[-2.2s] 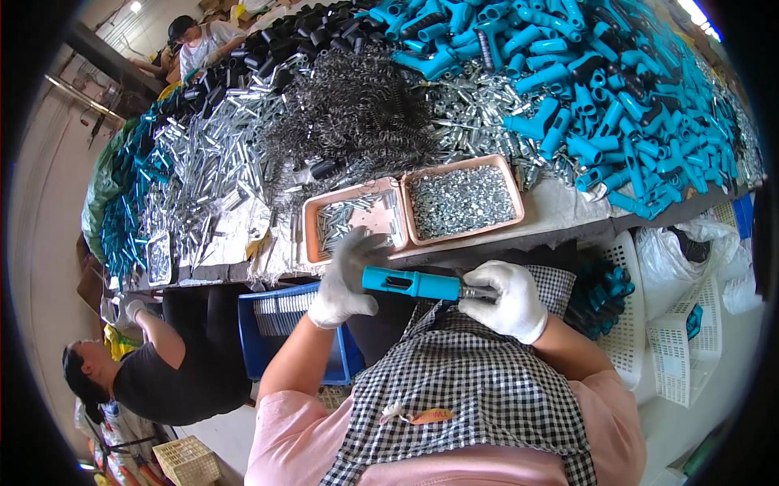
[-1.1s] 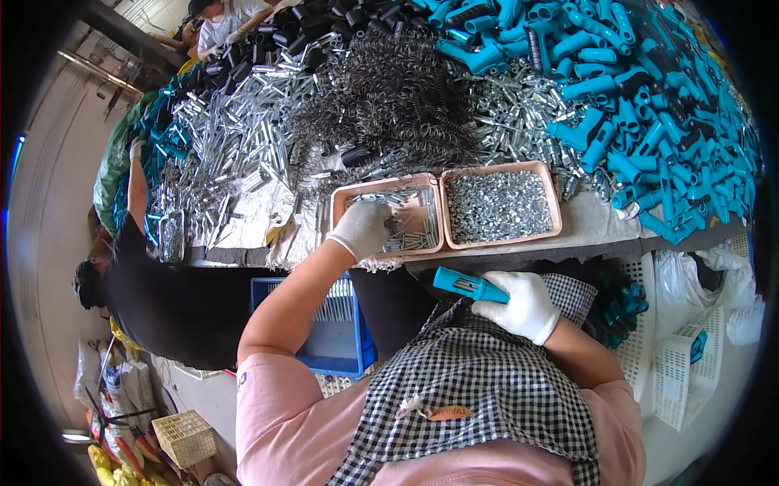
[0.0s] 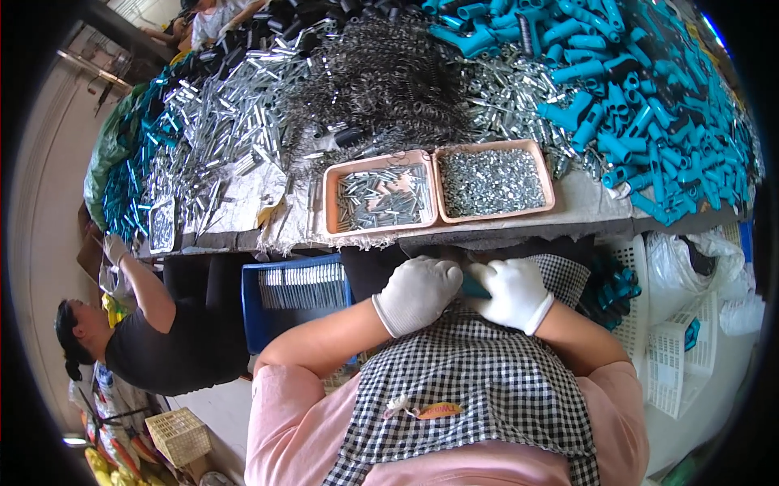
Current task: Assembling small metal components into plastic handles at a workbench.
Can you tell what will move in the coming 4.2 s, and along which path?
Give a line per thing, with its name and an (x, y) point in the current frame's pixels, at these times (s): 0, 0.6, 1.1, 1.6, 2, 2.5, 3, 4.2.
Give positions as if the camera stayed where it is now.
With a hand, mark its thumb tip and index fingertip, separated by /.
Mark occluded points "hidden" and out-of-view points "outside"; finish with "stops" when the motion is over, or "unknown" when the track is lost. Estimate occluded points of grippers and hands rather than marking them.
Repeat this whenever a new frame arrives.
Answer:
teal slotted tube housing with metal barrel: (470, 284) (460, 286) (458, 268) (455, 259) (464, 271) (462, 291) (466, 252) (477, 277)
left hand: (451, 296)/(447, 280) (443, 305)/(446, 270) (391, 205)/(395, 203) (389, 208)/(387, 207) (445, 278)/(448, 260) (430, 297)/(445, 275) (388, 208)/(397, 200) (458, 277)/(454, 265)
right hand: (467, 300)/(473, 272) (479, 308)/(472, 267) (478, 296)/(478, 262) (475, 288)/(477, 256) (475, 294)/(476, 263) (477, 317)/(467, 262) (486, 285)/(474, 240) (483, 295)/(467, 261)

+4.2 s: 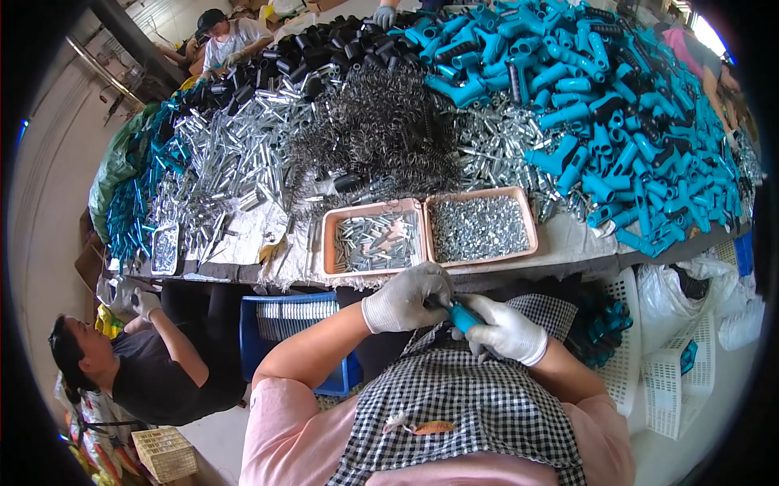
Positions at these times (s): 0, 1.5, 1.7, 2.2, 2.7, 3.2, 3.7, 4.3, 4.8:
teal slotted tube housing with metal barrel: (463, 317) (432, 275) (422, 284) (437, 289) (420, 300) (419, 305) (426, 328) (426, 322) (417, 317)
black plastic sleeve: (347, 182) hidden hidden (316, 174) (365, 234) (374, 258) (414, 293) (416, 286) (413, 274)
left hand: (444, 316)/(440, 306) (346, 180)/(345, 173) (344, 182)/(344, 171) (312, 178)/(308, 176) (360, 247)/(366, 213) (372, 262)/(372, 236) (398, 262)/(424, 260) (416, 266)/(433, 267) (436, 298)/(434, 299)
right hand: (467, 334)/(454, 302) (449, 292)/(434, 270) (443, 299)/(424, 280) (456, 304)/(434, 286) (446, 313)/(417, 297) (442, 318)/(415, 305) (426, 320)/(415, 313) (483, 172)/(487, 170) (461, 150)/(464, 143)

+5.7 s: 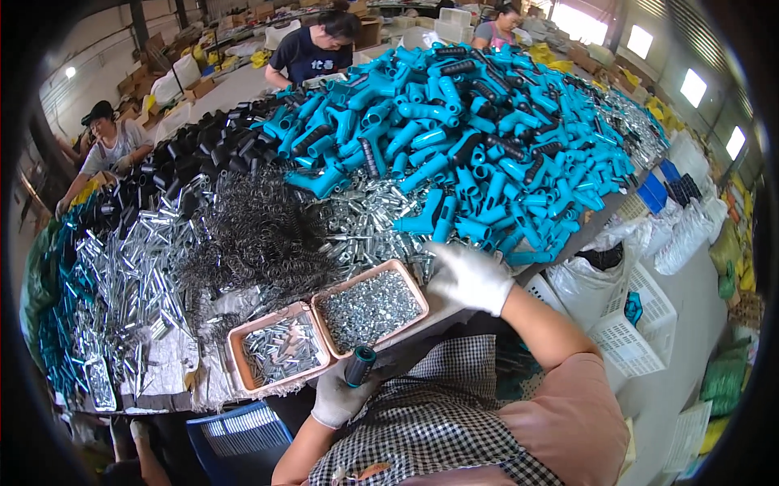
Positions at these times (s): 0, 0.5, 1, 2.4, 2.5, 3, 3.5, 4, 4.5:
teal slotted tube housing with metal barrel: hidden hidden (329, 406) hidden hidden hidden hidden (287, 391) (259, 380)
black plastic sleeve: (359, 367) (358, 374) (349, 389) (334, 386) (330, 383) (338, 393) (355, 391) (322, 385) (305, 383)
teal pistol-grip handle: (425, 220) (405, 209) (409, 336) (367, 361) (362, 361) (363, 377) (394, 356) (373, 379) (347, 388)
thin metal pin insert: (369, 341) (369, 350) (370, 369) hidden hidden hidden hidden hidden hidden
left hand: (377, 379)/(368, 372) (376, 387)/(365, 372) (349, 398)/(338, 388) (338, 399)/(332, 395) (332, 393)/(325, 390) (338, 404)/(331, 396) (362, 418)/(353, 409) (306, 388)/(289, 366) (226, 359)/(238, 360)
right hand: (432, 286)/(430, 245) (406, 220)/(414, 201) (414, 346)/(392, 332) (416, 384)/(384, 352) (418, 384)/(382, 353) (432, 398)/(372, 368) (384, 408)/(344, 384) (384, 409)/(361, 373) (369, 415)/(335, 401)

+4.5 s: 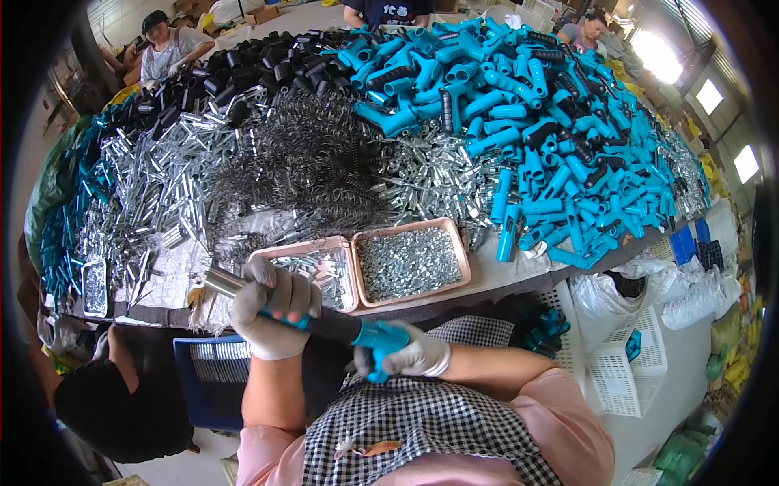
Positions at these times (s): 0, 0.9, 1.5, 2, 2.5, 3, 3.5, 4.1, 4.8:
teal slotted tube housing with metal barrel: (282, 312) (339, 347) (356, 354) (356, 361) (359, 364) (352, 357) (362, 356) stops
black plastic sleeve: (335, 326) (310, 352) (300, 363) (302, 373) (308, 375) (302, 367) (310, 357) stops
teal pistol-grip handle: (381, 340) (296, 365) (261, 373) (269, 386) (275, 387) (267, 382) (264, 363) stops
left hand: (252, 282)/(267, 285) (366, 351)/(359, 317) (387, 366)/(368, 348) (388, 370)/(368, 353) (393, 370)/(374, 355) (390, 363)/(370, 349) (393, 372)/(377, 356) stops
right hand: (391, 375)/(355, 352) (445, 176)/(434, 161) (400, 339)/(400, 349) (406, 370)/(414, 345) (408, 360)/(409, 343) (406, 362)/(424, 351) (407, 341)/(427, 369) (405, 353)/(416, 358) (408, 342)/(417, 372)

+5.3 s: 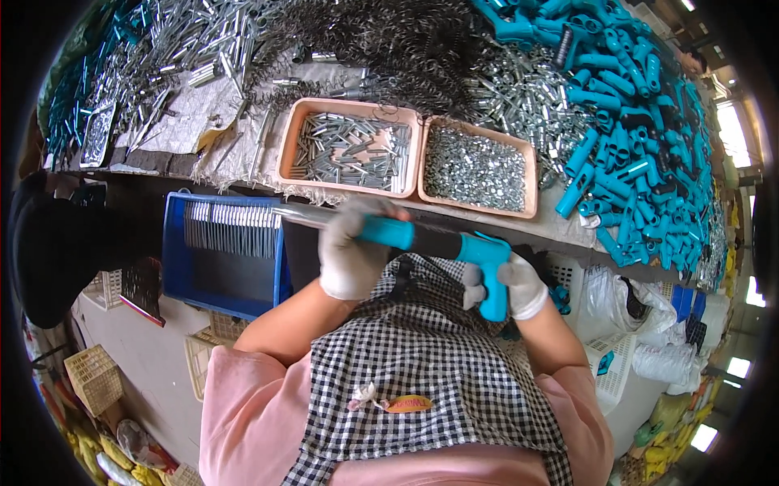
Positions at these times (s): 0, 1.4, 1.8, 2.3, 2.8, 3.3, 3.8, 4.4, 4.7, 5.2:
teal slotted tube housing with metal barrel: (380, 230) hidden hidden (404, 244) (528, 319) hidden hidden hidden hidden hidden
black plastic sleeve: (436, 242) hidden hidden (424, 261) (528, 341) hidden hidden hidden hidden hidden
teal pistol-grip handle: (489, 261) hidden hidden (441, 276) (525, 373) (560, 293) hidden hidden hidden hidden
short metal nozzle: (278, 210) hidden hidden hidden (531, 266) hidden hidden hidden hidden hidden
left hand: (353, 218)/(373, 214) (431, 251)/(432, 242) (426, 256)/(426, 247) (397, 212)/(411, 211) (466, 256)/(473, 256) (435, 270)/(432, 272) (448, 249)/(444, 246) (249, 65)/(200, 59) (243, 76)/(207, 80) (231, 42)/(220, 31)
right hand: (510, 267)/(464, 244) (407, 231)/(407, 231) (403, 237)/(401, 237) (447, 282)/(437, 269) (516, 350)/(518, 329) (540, 294)/(546, 289) (536, 287)/(541, 280) (516, 257)/(519, 246) (497, 260)/(499, 251) (446, 250)/(452, 232)

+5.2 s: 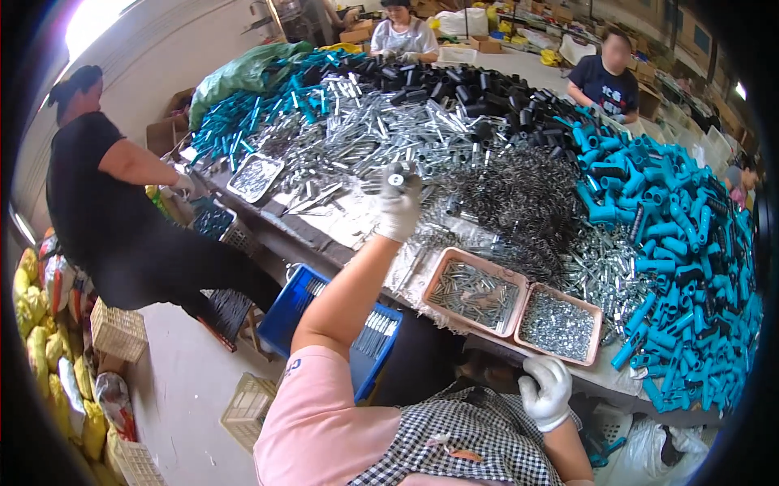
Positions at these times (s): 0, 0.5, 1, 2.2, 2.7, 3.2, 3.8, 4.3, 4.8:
slotted steel tube: (396, 181) (539, 346) (534, 367) (545, 356) (507, 376) (508, 393) (494, 385) (484, 380) (484, 379)
dark coil spring: hidden hidden hidden hidden (466, 352) (486, 386) hidden hidden hidden
left hand: (413, 182)/(408, 170) (539, 364)/(538, 336) (497, 326)/(487, 339) (382, 228)/(375, 214) (466, 367)/(468, 346) (487, 406)/(494, 383) (474, 401)/(480, 377) (362, 321)/(361, 322) (362, 311)/(359, 310)
right hand: (521, 377)/(529, 365) (523, 376)/(509, 369) (529, 381)/(533, 366) (548, 379)/(542, 359) (514, 388)/(522, 373) (511, 399)/(516, 381) (478, 405)/(478, 388) (485, 394)/(490, 378) (485, 394)/(490, 378)

